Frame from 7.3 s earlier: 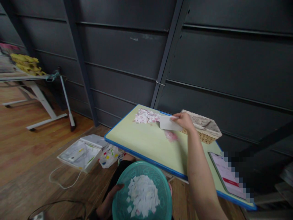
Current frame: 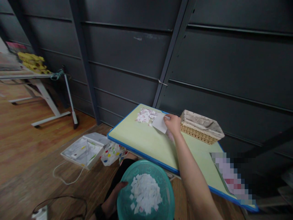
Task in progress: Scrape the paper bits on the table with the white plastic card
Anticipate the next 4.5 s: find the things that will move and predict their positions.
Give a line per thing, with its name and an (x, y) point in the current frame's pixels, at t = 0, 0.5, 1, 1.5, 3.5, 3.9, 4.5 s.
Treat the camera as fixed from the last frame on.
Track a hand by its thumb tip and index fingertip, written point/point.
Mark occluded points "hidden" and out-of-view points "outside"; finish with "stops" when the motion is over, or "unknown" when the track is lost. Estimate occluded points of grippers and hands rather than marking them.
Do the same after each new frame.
white plastic card: (160, 123) (161, 122) (162, 123) (162, 125) (161, 125) (158, 126) (154, 126)
green plastic colander: (146, 193) (146, 193) (146, 193) (146, 193) (146, 192) (145, 191) (136, 180)
left hand: (127, 183)/(133, 183) (126, 183)/(134, 183) (127, 183)/(133, 183) (126, 183)/(133, 183) (127, 182)/(132, 179) (125, 181)/(130, 178) (119, 169)/(122, 165)
right hand: (166, 117)/(165, 115) (168, 116)/(167, 115) (167, 117)/(166, 115) (168, 118)/(166, 117) (166, 119)/(165, 118) (162, 121)/(162, 119) (158, 122)/(158, 122)

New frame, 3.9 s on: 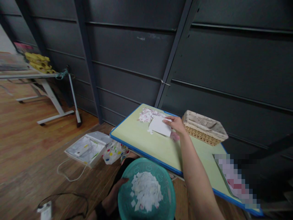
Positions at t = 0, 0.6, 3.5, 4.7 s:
white plastic card: (160, 126) (156, 126) (165, 122) (164, 125)
green plastic colander: (146, 190) (138, 179) (142, 189) (142, 189)
left hand: (127, 179)/(132, 177) (121, 168)/(124, 163) (123, 180)/(127, 179) (123, 180)/(128, 178)
right hand: (164, 121)/(164, 119) (161, 122)/(161, 122) (170, 116)/(169, 116) (169, 118)/(167, 118)

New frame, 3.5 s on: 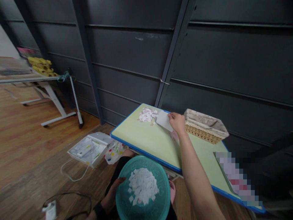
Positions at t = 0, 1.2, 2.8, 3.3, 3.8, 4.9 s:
white plastic card: (164, 121) (164, 124) (162, 124) (162, 125) (159, 129) (156, 135)
green plastic colander: (143, 188) (143, 188) (143, 188) (142, 186) hidden (139, 180)
left hand: (124, 179)/(129, 178) (124, 179)/(129, 177) (125, 177)/(130, 175) (124, 176)/(128, 172) unknown
right hand: (170, 115)/(169, 115) (168, 117)/(167, 117) (166, 117)/(164, 117) (167, 119)/(164, 119) (163, 123)/(162, 124) (157, 128)/(158, 130)

